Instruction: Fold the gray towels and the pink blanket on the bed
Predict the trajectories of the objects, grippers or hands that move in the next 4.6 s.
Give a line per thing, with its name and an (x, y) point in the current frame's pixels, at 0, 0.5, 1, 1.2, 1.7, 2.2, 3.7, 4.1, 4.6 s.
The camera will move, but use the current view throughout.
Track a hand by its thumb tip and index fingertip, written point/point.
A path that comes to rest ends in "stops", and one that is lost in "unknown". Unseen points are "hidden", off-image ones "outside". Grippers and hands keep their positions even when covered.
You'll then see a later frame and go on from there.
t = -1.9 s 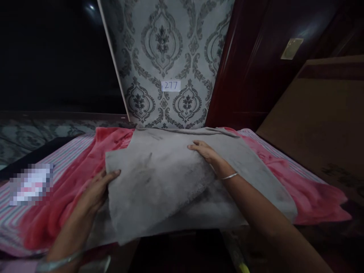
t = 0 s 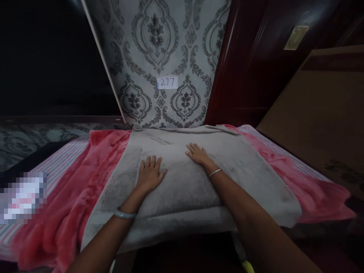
small gray towel: (176, 179) (176, 179) (176, 179) (176, 179) (176, 179) (176, 179) (174, 176) (180, 168) (186, 177)
left hand: (164, 170)/(160, 159) (164, 164)/(164, 154) (154, 150)/(151, 143) (165, 168)/(165, 155) (156, 173)/(150, 161) (170, 202)/(170, 181) (145, 163)/(140, 155) (148, 152)/(146, 146) (157, 164)/(154, 157)
right hand: (187, 152)/(187, 146) (171, 169)/(171, 157) (172, 168)/(171, 157) (172, 168)/(172, 157) (177, 169)/(175, 158) (182, 192)/(178, 176) (204, 159)/(203, 149) (213, 150)/(210, 140) (216, 166)/(214, 158)

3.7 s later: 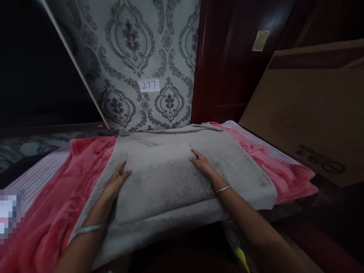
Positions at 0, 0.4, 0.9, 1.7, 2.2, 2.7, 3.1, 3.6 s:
small gray towel: (160, 178) (163, 169) (172, 178) (179, 169) (184, 179) (188, 180) (185, 183) (182, 184)
left hand: (131, 168)/(126, 161) (132, 158)/(131, 151) (144, 168)/(141, 162) (149, 176)/(145, 164) (164, 191)/(157, 179) (167, 187)/(161, 178) (162, 198)/(157, 182) (143, 186)/(134, 175)
right hand: (190, 158)/(189, 149) (196, 148)/(194, 140) (202, 164)/(201, 156) (197, 134)/(192, 125) (214, 169)/(216, 159) (212, 192)/(207, 186) (207, 196)/(203, 191) (213, 189)/(212, 183)

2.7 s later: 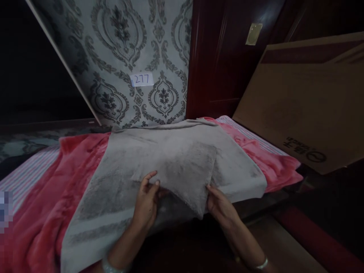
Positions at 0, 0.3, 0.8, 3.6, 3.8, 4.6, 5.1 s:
small gray towel: (182, 173) (180, 176) (178, 177) outside outside outside outside
left hand: (162, 181)/(156, 173) (158, 192)/(152, 178) (139, 182)/(128, 171) outside outside outside outside

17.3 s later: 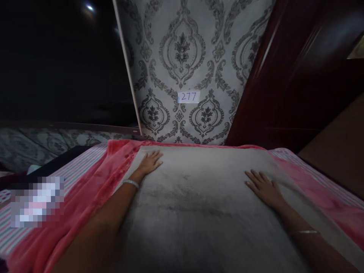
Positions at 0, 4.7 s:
large gray towel: (202, 205) (225, 223)
left hand: (159, 160)/(158, 152) outside

